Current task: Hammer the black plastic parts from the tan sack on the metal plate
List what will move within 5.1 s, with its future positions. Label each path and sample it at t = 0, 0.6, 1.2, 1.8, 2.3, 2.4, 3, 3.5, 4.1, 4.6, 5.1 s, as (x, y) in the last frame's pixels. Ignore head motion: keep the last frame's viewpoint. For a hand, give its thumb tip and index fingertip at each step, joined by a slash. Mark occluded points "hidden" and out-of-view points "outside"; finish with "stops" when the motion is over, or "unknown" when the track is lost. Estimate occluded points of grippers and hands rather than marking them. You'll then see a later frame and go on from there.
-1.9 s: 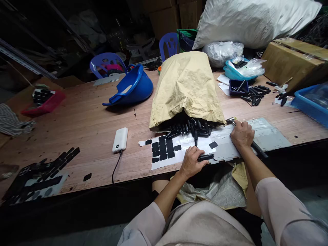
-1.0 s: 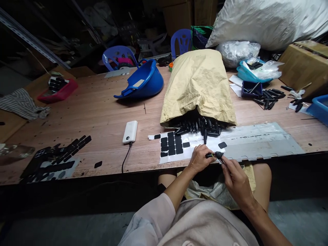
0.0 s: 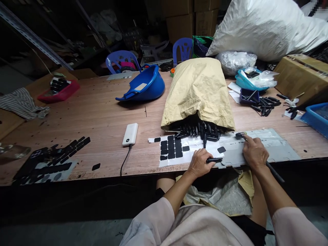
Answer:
small black-handled hammer: (241, 137) (238, 133) (238, 133) (238, 133) (238, 133) (240, 133) (220, 160) (223, 160) (243, 137) (241, 134) (241, 134)
black plastic part: (204, 140) (204, 140) (204, 140) (207, 151) (211, 159) (211, 160) (210, 160) (211, 160) (213, 160) (218, 195) hidden
left hand: (214, 163)/(212, 160) (203, 191)/(203, 189) (217, 164)/(216, 168) (207, 153)/(207, 152) (211, 162)/(211, 158) (211, 162)/(211, 159) (211, 163)/(211, 161) (211, 163)/(211, 161) (214, 164)/(211, 159) (217, 198)/(215, 192) (200, 190)/(199, 192)
right hand: (245, 141)/(243, 136) (241, 140)/(241, 133) (241, 139)/(241, 133) (242, 138)/(242, 133) (242, 138)/(241, 132) (243, 138)/(242, 131) (224, 169)/(220, 159) (226, 169)/(222, 158) (247, 141)/(246, 136) (245, 140)/(245, 135) (245, 140)/(244, 135)

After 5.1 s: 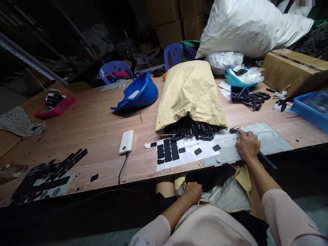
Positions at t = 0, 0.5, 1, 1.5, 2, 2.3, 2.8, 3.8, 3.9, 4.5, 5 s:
small black-handled hammer: (235, 131) (236, 131) (236, 131) (235, 131) (235, 130) (230, 143) (214, 159) (237, 134) (236, 132) stops
black plastic part: hidden hidden (195, 133) (209, 158) (210, 159) (211, 159) (208, 160) (211, 160) (211, 160) (211, 189) hidden
left hand: (201, 191)/(201, 193) (207, 152)/(209, 152) (197, 135)/(197, 138) (208, 160)/(207, 159) (209, 163)/(208, 159) (210, 163)/(208, 159) (210, 162)/(209, 160) (210, 163)/(209, 160) (210, 163)/(208, 159) (209, 194)/(209, 191) (207, 195)/(208, 192)
right hand: (239, 136)/(238, 131) (240, 136)/(239, 131) (240, 135)/(239, 131) (239, 136)/(239, 131) (240, 135)/(238, 130) (232, 149)/(228, 141) (218, 166)/(213, 157) (241, 138)/(240, 134) (240, 136)/(239, 132) stops

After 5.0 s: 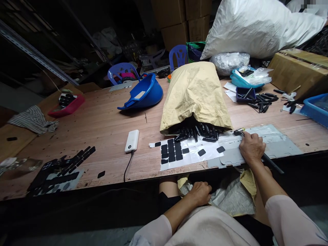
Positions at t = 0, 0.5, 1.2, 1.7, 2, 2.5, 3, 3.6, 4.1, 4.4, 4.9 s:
small black-handled hammer: (239, 133) (239, 133) (239, 133) (238, 144) (218, 158) (222, 158) (240, 137) (238, 134) stops
black plastic part: (210, 139) (210, 139) (212, 161) (212, 161) (211, 162) (211, 161) (213, 162) (225, 192) hidden hidden hidden
left hand: (210, 197)/(211, 194) (209, 142)/(209, 138) (214, 164)/(212, 160) (213, 164)/(212, 161) (214, 164)/(212, 161) (213, 163)/(212, 162) (214, 165)/(212, 162) (224, 195)/(223, 189) (206, 194)/(206, 193) (207, 169)/(206, 174) (184, 145)/(184, 144)
right hand: (244, 137)/(244, 133) (243, 137)/(243, 133) (243, 138)/(243, 133) (238, 151)/(235, 145) (221, 166)/(217, 158) (225, 167)/(220, 156) (245, 142)/(242, 136) (242, 138)/(241, 134) stops

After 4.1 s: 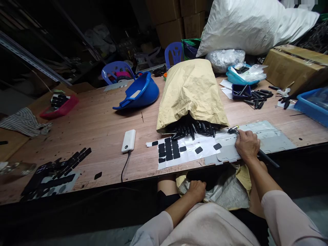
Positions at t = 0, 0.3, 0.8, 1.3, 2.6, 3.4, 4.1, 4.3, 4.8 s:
small black-handled hammer: (234, 131) (234, 131) (233, 131) (233, 131) (217, 155) (236, 128) (233, 127) stops
black plastic part: (176, 136) (176, 136) (181, 140) (210, 157) (209, 157) (210, 157) (214, 191) hidden hidden
left hand: (205, 191)/(204, 190) (204, 166)/(204, 171) (182, 143)/(181, 142) (210, 159)/(210, 156) (211, 161)/(209, 158) (211, 160)/(210, 157) (215, 196)/(214, 192) (204, 190)/(204, 187) (187, 144)/(188, 143)
right hand: (238, 135)/(238, 131) (238, 135)/(238, 131) (238, 135)/(238, 132) (238, 135)/(238, 132) (221, 162)/(216, 152) (240, 133)/(238, 129) (237, 130)/(237, 129) stops

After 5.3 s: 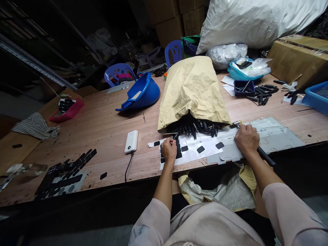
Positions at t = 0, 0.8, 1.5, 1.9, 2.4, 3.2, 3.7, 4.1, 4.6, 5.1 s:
small black-handled hammer: (236, 125) (236, 125) (231, 140) (220, 154) (219, 156) (235, 125) stops
black plastic part: (176, 137) (200, 152) (215, 156) (212, 157) (211, 157) (215, 156) hidden hidden hidden hidden
black plastic part: hidden hidden hidden hidden hidden hidden hidden hidden (204, 126) (213, 154)
left hand: (174, 140)/(174, 141) (196, 155)/(197, 153) (213, 159)/(212, 155) (214, 159)/(213, 155) (213, 159)/(213, 156) (214, 159)/(212, 156) (212, 189)/(211, 187) (225, 190)/(223, 188) (206, 126)/(203, 128) (211, 158)/(211, 156)
right hand: (239, 130)/(240, 126) (239, 130)/(240, 126) (233, 145)/(230, 139) (223, 162)/(218, 155) (225, 163)/(219, 156) (238, 130)/(238, 127) stops

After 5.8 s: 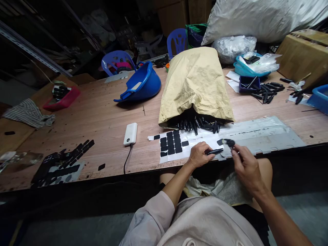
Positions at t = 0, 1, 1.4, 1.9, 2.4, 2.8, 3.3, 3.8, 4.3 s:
small black-handled hammer: (230, 144) (228, 149) (242, 126) (237, 124) stops
black plastic part: (214, 152) (215, 151) (215, 152) (226, 181) hidden hidden hidden hidden hidden
black plastic part: hidden hidden hidden hidden hidden hidden hidden (214, 143) (210, 153)
left hand: (213, 155)/(212, 153) (213, 155)/(212, 153) (215, 156)/(213, 152) (225, 184)/(222, 177) (200, 180)/(201, 178) (203, 182)/(201, 183) (209, 138)/(211, 134) (214, 144)/(215, 143) (213, 158)/(211, 150)
right hand: (233, 152)/(229, 145) (231, 157)/(226, 146) (246, 129)/(243, 126) (242, 127)/(242, 124) stops

